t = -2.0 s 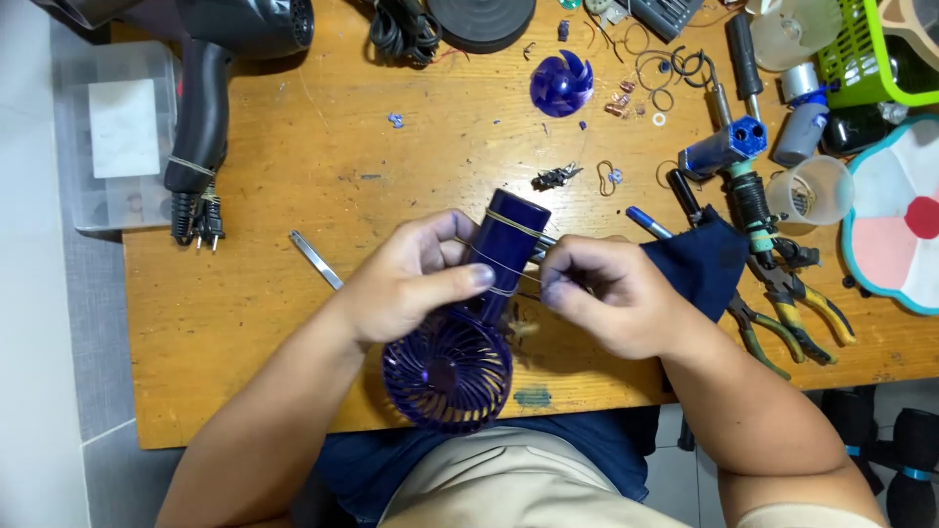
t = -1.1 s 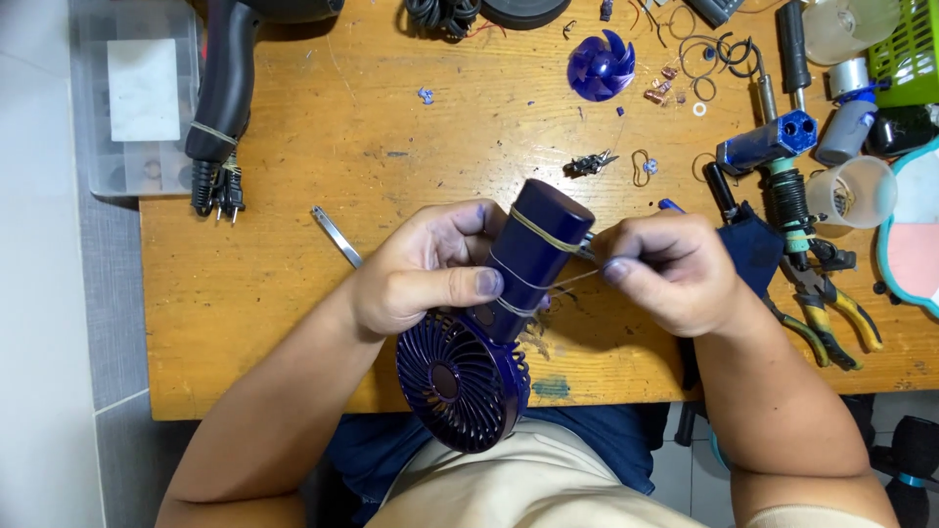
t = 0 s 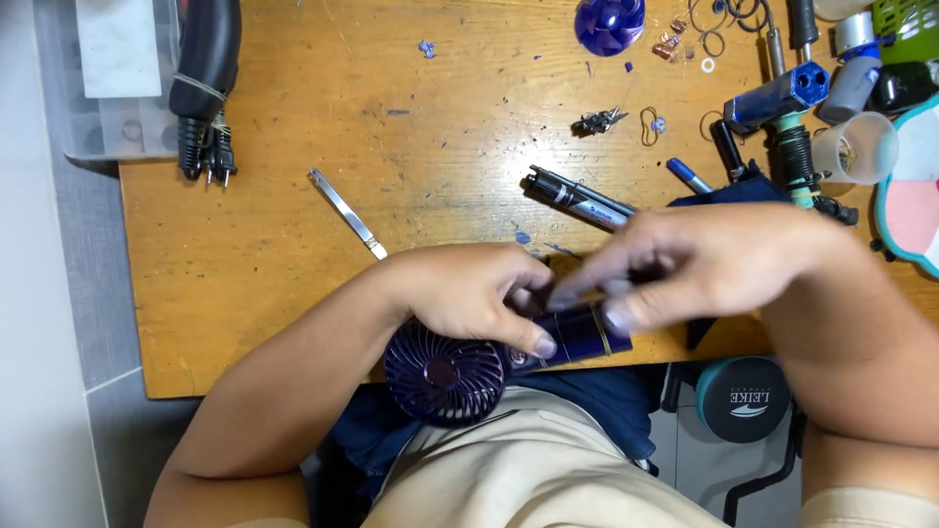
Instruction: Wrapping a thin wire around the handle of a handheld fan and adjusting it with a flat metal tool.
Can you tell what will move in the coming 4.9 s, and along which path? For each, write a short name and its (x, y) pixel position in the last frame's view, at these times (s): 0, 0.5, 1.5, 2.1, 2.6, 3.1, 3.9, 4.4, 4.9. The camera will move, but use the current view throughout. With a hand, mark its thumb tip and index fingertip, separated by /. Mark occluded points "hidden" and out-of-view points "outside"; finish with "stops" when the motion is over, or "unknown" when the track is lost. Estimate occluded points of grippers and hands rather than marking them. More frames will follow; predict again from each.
dark blue handheld fan: (499, 359) (504, 283) (485, 368) (490, 319) (497, 283) (500, 266) (495, 256) (499, 260) (537, 300)
thin rubber band: (559, 331) (564, 254) (544, 350) (547, 274) (562, 246) (560, 240) (541, 205) (547, 236) (546, 293)
left hand: (548, 353)/(539, 329) (541, 250)/(548, 229) (531, 373)/(523, 349) (547, 304)/(557, 282) (535, 259)/(545, 217) (527, 230)/(526, 188) (516, 212)/(509, 183) (523, 224)/(519, 190) (543, 313)/(568, 268)
right hand: (615, 322)/(547, 297) (596, 288)/(585, 285) (643, 297)/(548, 322) (536, 354)/(526, 298) (601, 277)/(606, 263) (609, 295)/(668, 215) (634, 298)/(661, 302) (619, 296)/(655, 319) (804, 278)/(626, 210)

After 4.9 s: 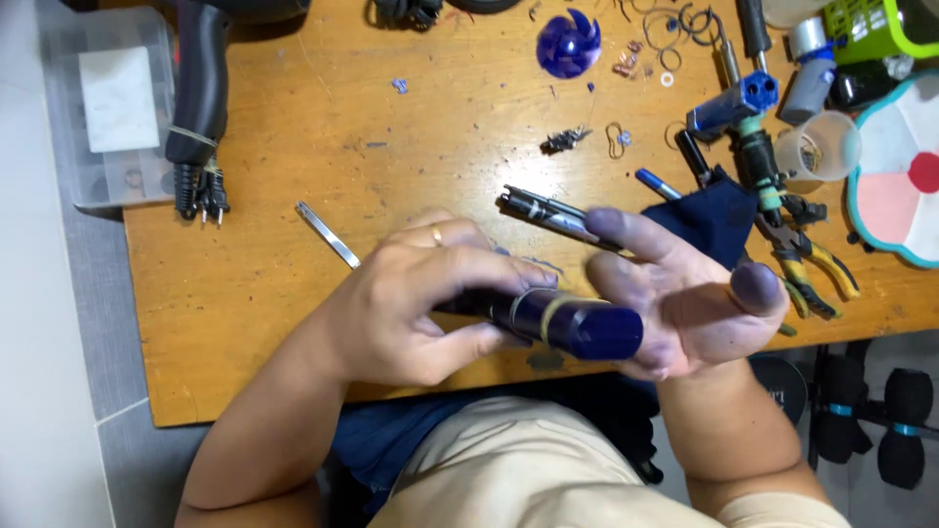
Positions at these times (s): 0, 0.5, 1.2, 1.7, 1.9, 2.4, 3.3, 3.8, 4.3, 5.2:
dark blue handheld fan: (506, 311) (502, 250) (512, 330) (505, 312) (510, 324) (490, 312) (501, 300) (491, 326) (491, 296) (525, 344)
thin rubber band: (519, 304) (586, 294) (576, 382) (558, 306) (558, 302) (531, 287) (535, 264) (513, 307) (561, 318) (551, 349)
left hand: (513, 323)/(532, 280) (553, 315)/(554, 279) (547, 391)/(558, 320) (569, 345)/(549, 255) (573, 354)/(554, 269) (534, 309)/(536, 243) (532, 274)/(539, 218) (527, 365)/(534, 275) (557, 312)/(550, 285) (537, 376)/(569, 336)
right hand: (754, 276)/(590, 221) (619, 322)/(622, 216) (713, 516)/(567, 347) outside/(597, 339) (566, 500)/(567, 363) (595, 477)/(617, 459) (612, 418)/(636, 371) (689, 264)/(627, 326) (773, 352)/(578, 268) (602, 396)/(572, 336)

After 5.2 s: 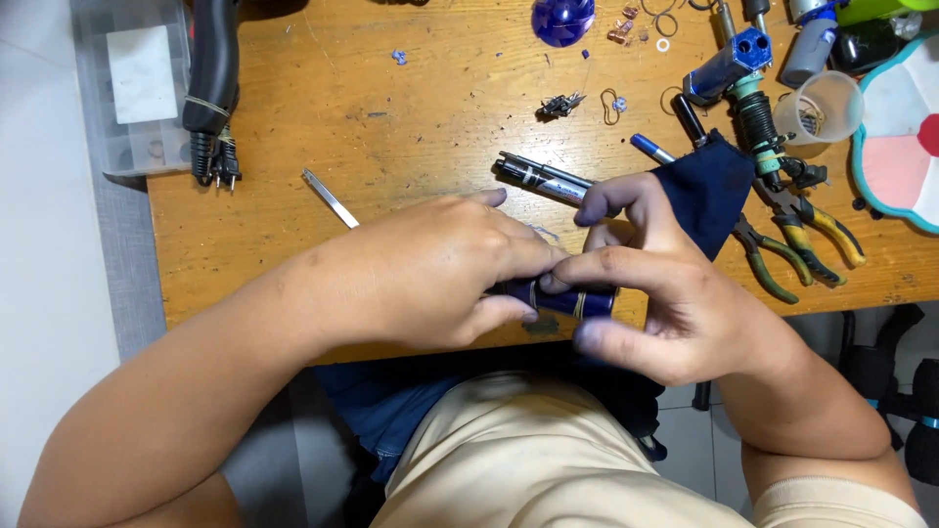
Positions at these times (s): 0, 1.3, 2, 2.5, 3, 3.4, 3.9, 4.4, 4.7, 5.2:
dark blue handheld fan: (511, 290) (478, 272) (540, 248) (496, 221) (489, 196) (511, 206) stops
thin rubber band: (534, 293) (569, 273) (550, 254) (508, 203) (485, 135) (505, 162) stops
left hand: (522, 320)/(553, 283) (522, 299)/(555, 255) (536, 277)/(553, 204) (528, 239)/(520, 151) (474, 145)/(481, 120) (498, 189)/(468, 170) (503, 191)/(465, 163) (506, 190)/(473, 173) stops
right hand: (582, 336)/(554, 282) (618, 436)/(623, 422) (535, 374)/(522, 374) (548, 285)/(561, 270) (558, 164)/(569, 118) (548, 184)/(543, 148) (542, 190)/(549, 155) (527, 205)/(547, 157) stops

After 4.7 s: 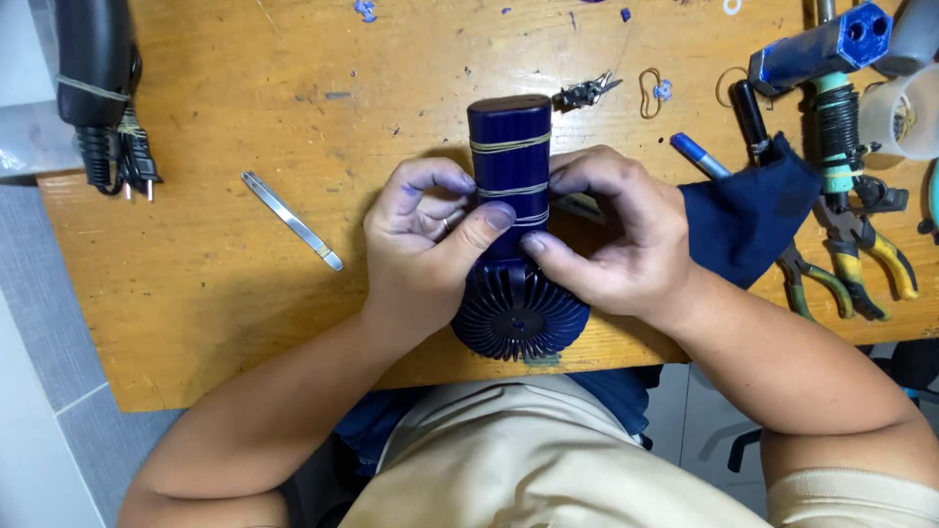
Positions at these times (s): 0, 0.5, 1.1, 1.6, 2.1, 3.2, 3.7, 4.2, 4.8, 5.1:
dark blue handheld fan: (514, 242) (515, 240) (511, 239) (509, 243) (510, 258) (470, 238) (481, 246) (493, 216) (463, 267) (461, 275)
thin rubber band: (512, 189) (512, 189) (506, 169) (505, 173) (510, 181) (467, 141) (483, 154) (478, 125) (496, 169) (498, 184)
yellow rubber band: (650, 92) (650, 92) (650, 92) (650, 92) (650, 92) (650, 92) (644, 89) (638, 86) (643, 143) (583, 151)
round brown rubber band: (731, 85) (731, 85) (731, 85) (731, 85) (731, 85) hidden (670, 72) (631, 43) stops
left hand: (502, 214)/(464, 188) (505, 212)/(468, 187) (482, 180)/(511, 161) (514, 222)/(506, 145) (517, 220)/(529, 168) (457, 192)/(481, 149) (460, 195)/(493, 151) (456, 176)/(477, 108) (449, 213)/(519, 173) (452, 220)/(529, 182)
right hand: (529, 239)/(561, 184) (531, 238)/(559, 188) (552, 197)/(550, 178) (548, 208)/(550, 185) (548, 215)/(550, 200) (709, 96)/(724, 110) (695, 54)/(720, 56) (648, 107)/(673, 118) (653, 145)/(652, 151) (614, 154)/(614, 154)

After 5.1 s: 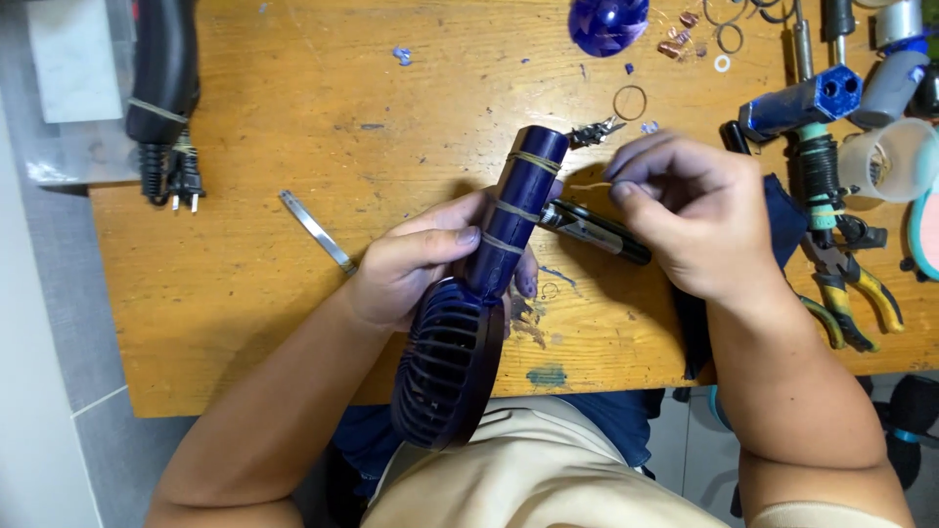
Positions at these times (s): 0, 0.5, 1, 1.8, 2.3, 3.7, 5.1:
dark blue handheld fan: (478, 290) (492, 302) (490, 295) (468, 360) (504, 224) (519, 227) (523, 256)
thin rubber band: (515, 210) (526, 232) (523, 219) (552, 311) (576, 229) (581, 235) (586, 258)
yellow rubber band: (590, 185) (612, 175) (639, 164) (609, 281) (651, 224) (602, 230) (555, 260)
thick black marker: (587, 230) (579, 260) (546, 344) stops
slim dark pen: (593, 217) (580, 229) (549, 202) stops
left hand: (474, 240)/(541, 210) (482, 255)/(542, 245) (480, 248)/(542, 222) (507, 323)/(545, 345) (481, 332)/(453, 183) (510, 232)/(510, 194) (536, 259)/(536, 229)
right hand: (618, 189)/(618, 189) (589, 202)/(619, 207) (652, 208)/(611, 230) (556, 352)/(574, 244) (579, 265)/(638, 173) (556, 280)/(587, 193) (552, 286)/(578, 270)

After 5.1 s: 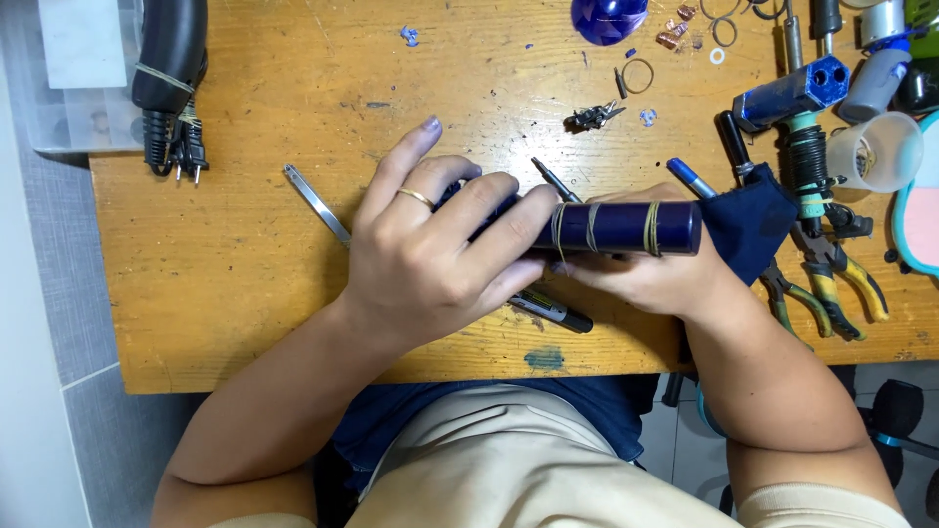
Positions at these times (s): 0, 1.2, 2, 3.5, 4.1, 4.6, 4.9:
dark blue handheld fan: (531, 226) (507, 219) (510, 209) (536, 250) (533, 247) (533, 255) (512, 229)
thin rubber band: (593, 227) (528, 147) (533, 149) (570, 202) (583, 201) (580, 182) (551, 146)
yellow rubber band: (559, 239) (569, 221) (531, 221) (554, 236) (554, 244) (553, 228) (559, 214)
left hand: (543, 231)/(546, 196) (533, 230)/(528, 168) (541, 226)/(513, 153) (548, 288)/(531, 197) (548, 284)/(524, 207) (554, 273)/(543, 206) (529, 242)/(513, 189)
right hand: (555, 264)/(581, 249) (653, 266)/(678, 294) (594, 289)/(615, 309) (588, 323)/(575, 290) (599, 315)/(573, 302) (592, 251)/(617, 283) (620, 248)/(653, 287)

